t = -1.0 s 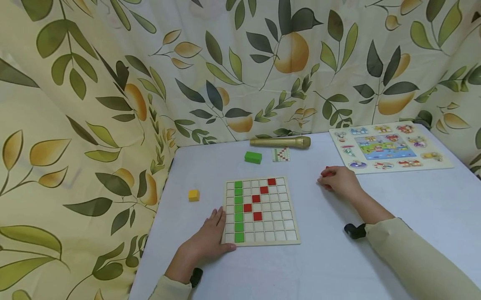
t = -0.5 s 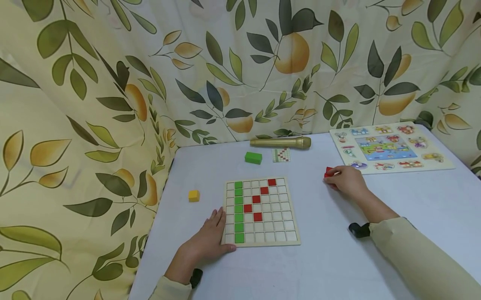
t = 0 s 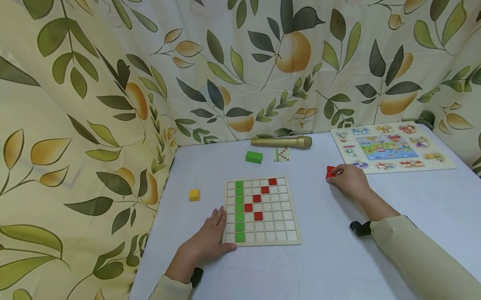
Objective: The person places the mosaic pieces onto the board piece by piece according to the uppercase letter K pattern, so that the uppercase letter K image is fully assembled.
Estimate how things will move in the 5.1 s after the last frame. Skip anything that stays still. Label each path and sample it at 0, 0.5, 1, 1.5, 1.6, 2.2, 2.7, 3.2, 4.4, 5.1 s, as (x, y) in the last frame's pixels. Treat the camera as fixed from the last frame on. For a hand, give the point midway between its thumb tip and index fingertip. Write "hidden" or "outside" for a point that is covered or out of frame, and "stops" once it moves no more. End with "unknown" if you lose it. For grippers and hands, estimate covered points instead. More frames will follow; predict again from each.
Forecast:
red square mosaic tile: (329, 175) (330, 175) (321, 176) (310, 182) (307, 184) (295, 196) (283, 206) (272, 220) (269, 225) (270, 226)
right hand: (338, 178) (336, 178) (330, 177) (319, 182) (317, 183) (304, 194) (292, 203) (281, 218) (278, 225) (313, 179)

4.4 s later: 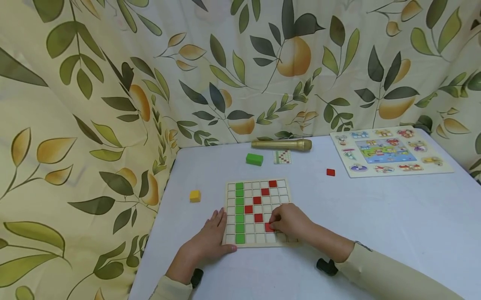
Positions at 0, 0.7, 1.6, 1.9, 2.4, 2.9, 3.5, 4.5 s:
red square mosaic tile: (331, 172) hidden (331, 172) (331, 171) (331, 172) (324, 176) (304, 191) (286, 223)
right hand: (278, 226) (313, 181) (335, 176) (337, 173) (337, 175) (333, 175) (312, 189) (294, 220)

